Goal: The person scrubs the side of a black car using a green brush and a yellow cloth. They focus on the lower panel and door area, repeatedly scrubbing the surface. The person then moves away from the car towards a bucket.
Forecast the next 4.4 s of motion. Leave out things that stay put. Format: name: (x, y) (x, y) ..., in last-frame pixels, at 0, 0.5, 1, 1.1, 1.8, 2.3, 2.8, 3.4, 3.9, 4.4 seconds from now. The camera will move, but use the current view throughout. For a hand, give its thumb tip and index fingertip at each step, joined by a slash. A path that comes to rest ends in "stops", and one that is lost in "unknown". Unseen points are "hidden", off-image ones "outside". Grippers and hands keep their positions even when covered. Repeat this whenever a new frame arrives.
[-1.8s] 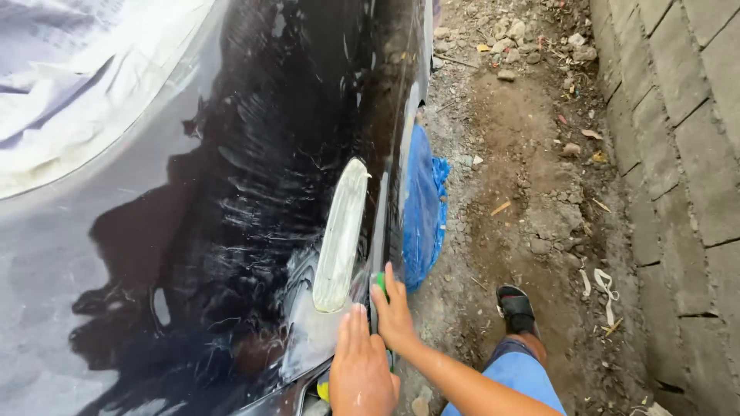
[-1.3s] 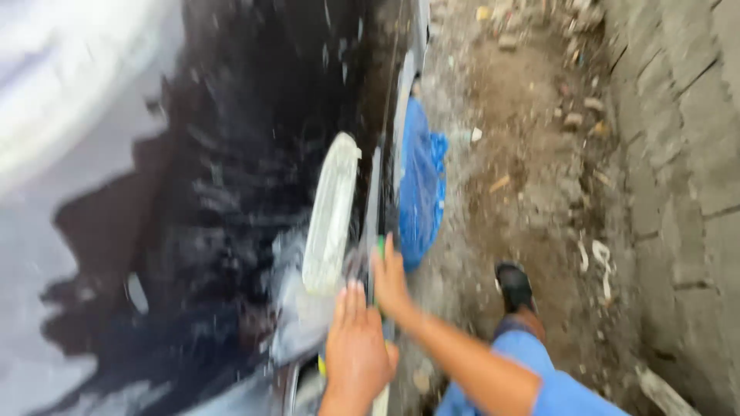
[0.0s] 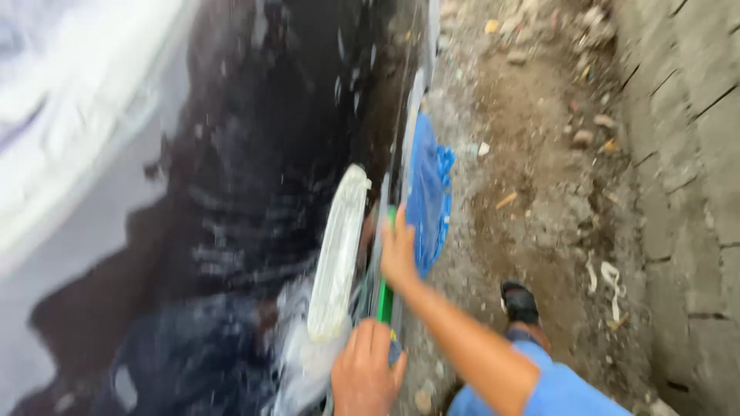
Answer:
green sanding block brush: (387, 273) (387, 266) (393, 225) (390, 268) (383, 260) (373, 313) outside (557, 301) (551, 264) (515, 164)
yellow and grey cloth: (394, 344) (401, 328) (398, 319) (402, 338) (397, 325) (406, 375) outside (544, 286) (590, 186) (519, 73)
left hand: (402, 354)/(387, 330) (410, 337)/(390, 315) (408, 331)/(390, 309) (409, 341)/(391, 315) (405, 334)/(388, 310) (411, 374)/(399, 353) outside (545, 294)/(540, 279) (606, 179)/(590, 186) (530, 70)/(520, 75)
right hand: (381, 231)/(397, 210) (382, 223)/(399, 200) (392, 184)/(407, 166) (389, 179)/(406, 159) (382, 206)/(399, 182) (372, 302)/(387, 272) (442, 349)/(416, 352) (561, 265)/(541, 277) (547, 238)/(532, 225) (513, 176)/(498, 172)

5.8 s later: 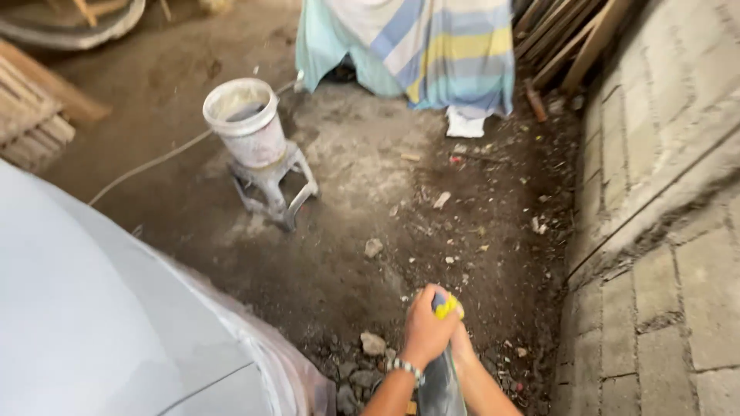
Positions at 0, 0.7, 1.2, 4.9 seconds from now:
green sanding block brush: (441, 379) (409, 239) (371, 135) (370, 206)
yellow and grey cloth: (445, 306) (404, 175) (346, 97) (376, 178)
left hand: (457, 321)/(444, 309) (413, 176)/(402, 172) (350, 101)/(334, 94) (374, 173)/(369, 181)
right hand: (449, 321)/(430, 324) (402, 197)/(391, 197) (359, 104)/(347, 107) (377, 205)/(370, 210)

